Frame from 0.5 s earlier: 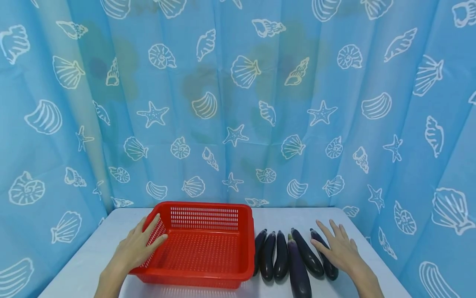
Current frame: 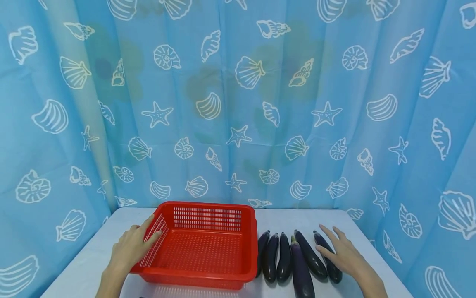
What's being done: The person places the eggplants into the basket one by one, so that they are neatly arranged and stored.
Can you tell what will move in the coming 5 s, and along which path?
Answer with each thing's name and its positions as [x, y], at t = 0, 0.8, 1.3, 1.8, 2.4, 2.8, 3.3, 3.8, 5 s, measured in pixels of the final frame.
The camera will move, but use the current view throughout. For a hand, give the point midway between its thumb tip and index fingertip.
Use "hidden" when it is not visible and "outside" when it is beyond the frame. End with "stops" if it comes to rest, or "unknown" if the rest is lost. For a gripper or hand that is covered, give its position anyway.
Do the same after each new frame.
small dark purple eggplant: [328, 257] [328, 257] [328, 258] [330, 257] [330, 258] [330, 251] [326, 245] [319, 242] [301, 241]
right hand: [318, 232] [320, 239] [321, 248] [323, 250] [324, 249] [325, 243] [321, 237] [314, 237] [296, 235]

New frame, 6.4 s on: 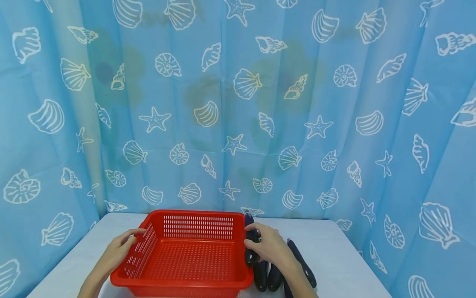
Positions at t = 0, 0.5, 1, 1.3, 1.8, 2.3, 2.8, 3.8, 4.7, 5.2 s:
small dark purple eggplant: [251, 239] [242, 239] [231, 243] [227, 245] [219, 254] [212, 259] [207, 262] stops
right hand: [248, 233] [239, 233] [229, 238] [225, 240] [217, 247] [211, 253] [206, 258] [204, 261] [207, 255] [214, 250]

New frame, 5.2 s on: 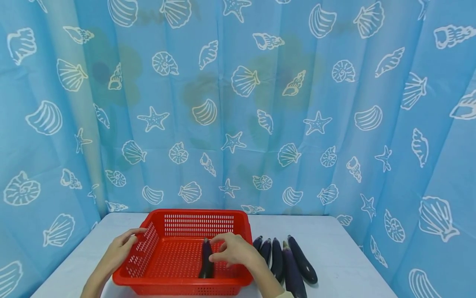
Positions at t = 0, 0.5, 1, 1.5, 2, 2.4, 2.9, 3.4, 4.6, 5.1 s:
right hand: [215, 247] [226, 240] [243, 236] [259, 241] [276, 243] [289, 244] [294, 247] [296, 249] stops

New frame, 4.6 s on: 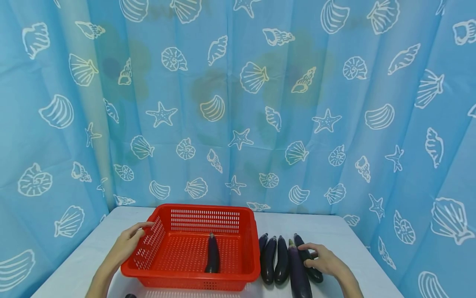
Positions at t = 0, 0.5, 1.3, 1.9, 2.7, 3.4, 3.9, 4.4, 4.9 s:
curved dark eggplant: [307, 259] [307, 259] [309, 258] [309, 252] [305, 250] [302, 246] [294, 243] [285, 242] [274, 239]
right hand: [302, 251] [302, 252] [304, 249] [305, 245] [301, 242] [296, 238] [289, 237] [280, 237] [271, 234]

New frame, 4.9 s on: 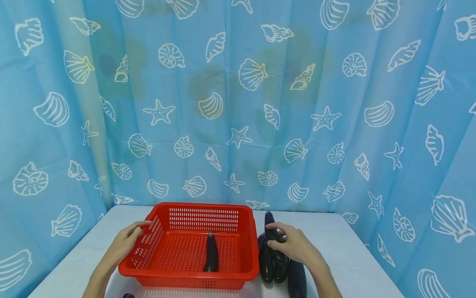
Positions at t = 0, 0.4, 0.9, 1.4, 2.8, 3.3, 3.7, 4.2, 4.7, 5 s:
curved dark eggplant: [273, 238] [267, 236] [260, 234] [253, 234] [230, 244] [227, 247] [226, 250] [223, 252] stops
right hand: [270, 232] [263, 229] [256, 229] [250, 228] [228, 239] [225, 242] [222, 245] [221, 248] stops

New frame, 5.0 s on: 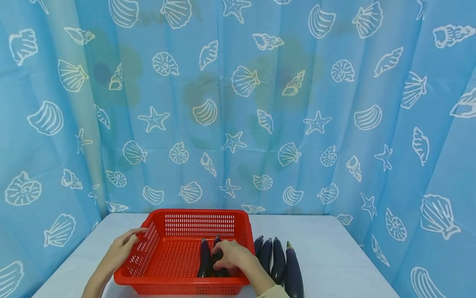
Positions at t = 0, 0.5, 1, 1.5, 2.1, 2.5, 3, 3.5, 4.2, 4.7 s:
right hand: [219, 256] [219, 253] [219, 250] [224, 245] [238, 240] [245, 240] [255, 244] [264, 248] [275, 251] [284, 253]

